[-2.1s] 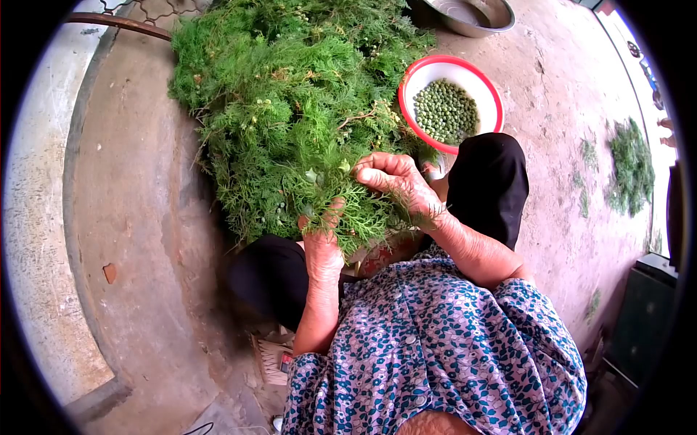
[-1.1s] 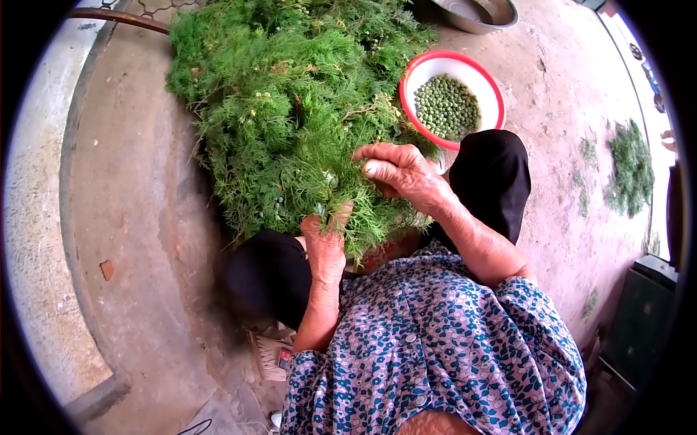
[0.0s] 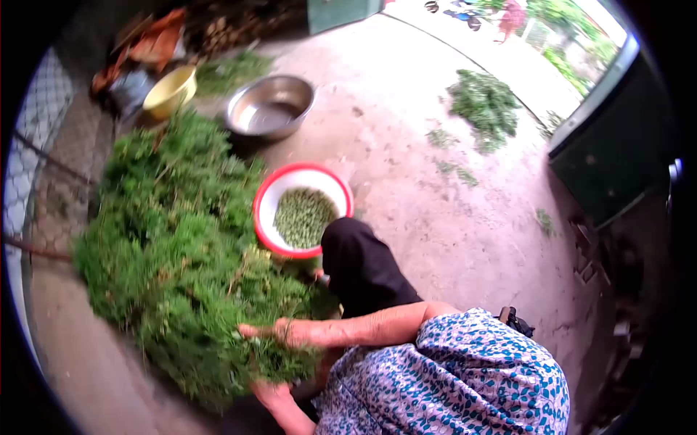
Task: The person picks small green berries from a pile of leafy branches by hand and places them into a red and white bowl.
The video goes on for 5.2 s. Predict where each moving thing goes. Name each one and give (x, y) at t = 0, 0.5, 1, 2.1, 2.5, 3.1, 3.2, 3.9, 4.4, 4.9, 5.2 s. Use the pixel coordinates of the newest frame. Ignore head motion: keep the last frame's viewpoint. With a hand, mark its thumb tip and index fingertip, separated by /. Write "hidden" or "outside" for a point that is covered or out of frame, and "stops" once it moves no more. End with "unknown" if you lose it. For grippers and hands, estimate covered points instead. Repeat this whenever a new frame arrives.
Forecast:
leafy green cypress branch: (267, 359) (273, 351) (272, 330) (271, 343) (263, 347) (279, 348) (278, 345) (278, 348) (267, 332) (264, 330) (258, 334)
left hand: (250, 356)/(251, 344) (277, 340)/(261, 326) (262, 338)/(254, 328) (266, 342)/(262, 336) (259, 344)/(256, 337) (264, 339)/(252, 333) (267, 337)/(258, 329) (264, 341)/(267, 333) (258, 344)/(254, 336) stops
right hand: (255, 342)/(245, 341) (297, 337)/(259, 316) (301, 255)/(297, 257) (261, 289)/(258, 289) (266, 315)/(267, 316) (265, 329)/(264, 324) (267, 323)/(269, 325) (272, 336)/(270, 325) (291, 296)/(289, 292) (321, 184)/(317, 192) (265, 304)/(258, 301)

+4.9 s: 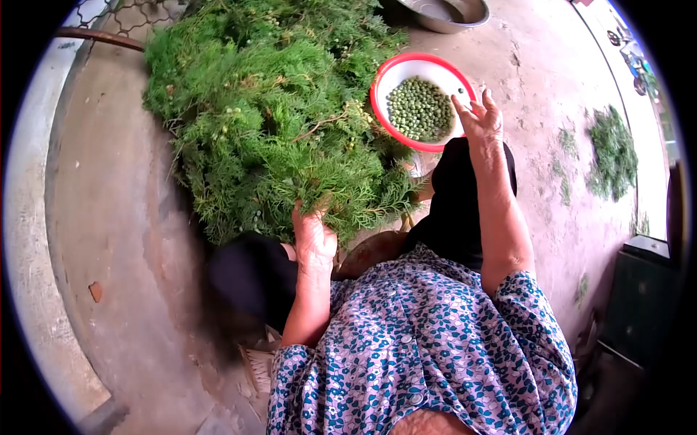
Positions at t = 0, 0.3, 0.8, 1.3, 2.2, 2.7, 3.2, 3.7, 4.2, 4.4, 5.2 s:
leafy green cypress branch: (340, 187) (335, 187) (334, 196) (341, 200) (367, 178) (366, 191) (365, 200) (365, 205) (364, 209) (368, 208) (374, 213)
left hand: (320, 198)/(311, 184) (326, 197)/(321, 185) (334, 197)/(328, 183) (344, 205)/(335, 190) (344, 210)/(349, 194) (364, 191)/(365, 173) (358, 191)/(358, 182) (362, 209)/(364, 173) (352, 202)/(357, 177) (355, 199)/(357, 180) (351, 191)/(347, 182)
right hand: (487, 90)/(472, 95) (377, 158)/(365, 151) (351, 195)/(344, 183) (360, 194)/(352, 194) (431, 120)/(422, 109) (378, 175)/(374, 160) (377, 172)/(375, 165) (368, 197)/(358, 185) (373, 197)/(369, 182) (375, 193)/(374, 179) (403, 164)/(394, 160)

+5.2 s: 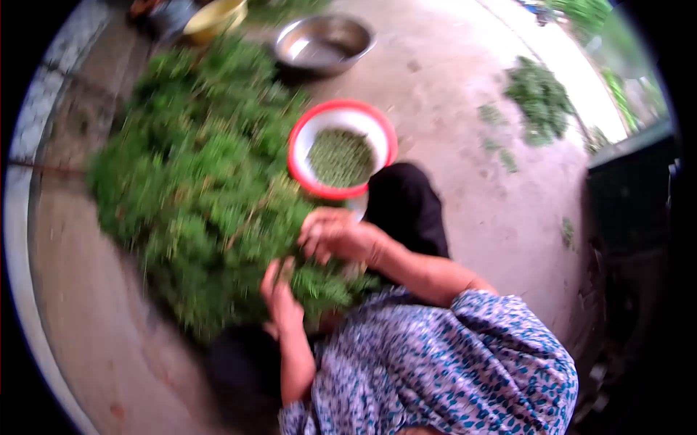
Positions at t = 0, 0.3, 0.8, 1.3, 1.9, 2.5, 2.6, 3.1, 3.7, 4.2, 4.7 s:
leafy green cypress branch: (316, 277) (303, 269) (305, 275) (307, 279) (299, 274) (298, 266) (296, 264) (275, 265) (263, 276) (243, 264) (232, 263)
left hand: (288, 268)/(284, 260) (282, 269)/(283, 258) (288, 271)/(285, 259) (297, 269)/(291, 265) (289, 273)/(285, 267) (291, 275)/(287, 268) (291, 276)/(288, 269) (261, 276)/(263, 268) (226, 291)/(236, 278) (206, 291)/(209, 274) (202, 286)/(208, 266)
right hand: (317, 232)/(309, 231) (309, 238)/(305, 239) (294, 258)/(285, 244) (293, 254)/(295, 258) (301, 226)/(299, 232) (291, 273)/(287, 260) (291, 273)/(288, 262) (318, 186)/(311, 190) (362, 135)/(359, 135) (356, 133)/(358, 126) (296, 292)/(283, 252)

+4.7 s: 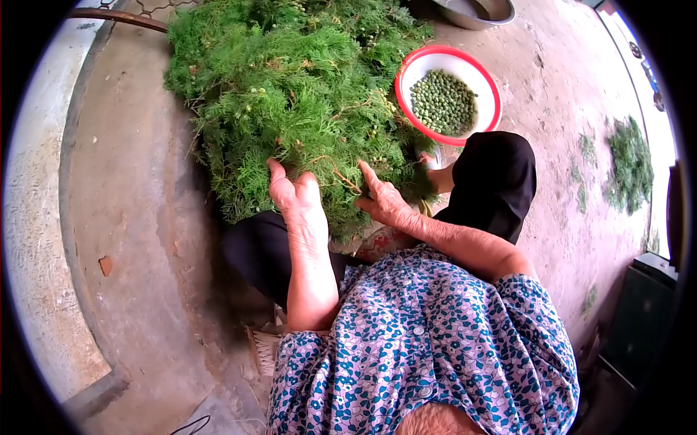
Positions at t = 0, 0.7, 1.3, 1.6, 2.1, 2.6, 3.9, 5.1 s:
leafy green cypress branch: (310, 147) (327, 150) (355, 143) (531, 51) hidden hidden hidden hidden
left hand: (268, 156)/(283, 140) (247, 163)/(261, 148) (276, 175)/(285, 170) (282, 172)/(288, 178) (288, 176)/(293, 179) (284, 186)/(285, 186) (227, 105)/(231, 92) (271, 78)/(247, 73)
right hand: (360, 206)/(365, 160) (404, 174)/(422, 184) (430, 182)/(435, 179) (575, 138)/(569, 139) (567, 119)/(561, 112) (428, 109)/(429, 115) (402, 145)/(402, 136) (369, 179)/(370, 137)

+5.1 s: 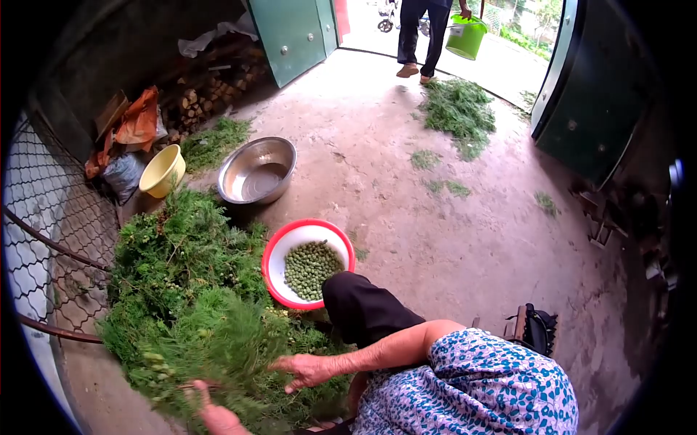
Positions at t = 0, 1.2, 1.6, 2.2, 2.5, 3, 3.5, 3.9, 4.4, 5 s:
leafy green cypress branch with berries: (223, 364) (277, 385) (280, 400) (280, 390) (274, 396) (286, 395) (292, 398) (294, 398) (293, 397) (298, 386)
left hand: (195, 384)/(182, 380) (252, 392)/(239, 390) (232, 407)/(233, 402) (259, 393)/(254, 388) (261, 390)/(259, 381) (277, 385)/(279, 381) (278, 391)/(281, 389) (281, 390)/(286, 382) (278, 389)/(283, 386) (272, 384)/(283, 384)
right hand: (287, 391)/(269, 368) (321, 416)/(312, 411) (369, 366)/(362, 363) (313, 372)/(310, 371) (262, 375)/(258, 373) (260, 382)/(255, 375) (260, 342)/(255, 339) (275, 377)/(275, 383) (279, 364)/(273, 367) (283, 338)/(279, 341)

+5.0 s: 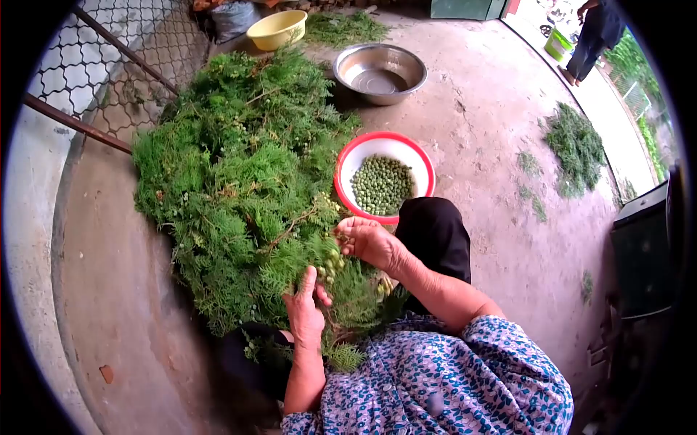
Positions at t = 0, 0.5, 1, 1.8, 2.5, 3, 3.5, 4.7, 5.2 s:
leafy green cypress branch with berries: (332, 285) (319, 288) (328, 288) (321, 287) (316, 280) (326, 284) (308, 284) (321, 291) (319, 296)
left hand: (307, 268)/(316, 275) (316, 277)/(312, 271) (327, 275)/(321, 270) (307, 282)/(303, 279) (300, 278)/(292, 268) (296, 268)/(296, 268) (295, 266)/(287, 260) (304, 274)/(302, 273) (310, 275)/(313, 273)
right hand: (346, 227)/(340, 228) (346, 228)/(340, 229) (334, 254)/(334, 258) (396, 136)/(408, 107) (310, 227)/(309, 221) (381, 53)/(382, 46) (306, 245)/(298, 237) (325, 240)/(323, 242) (316, 269)/(314, 270)

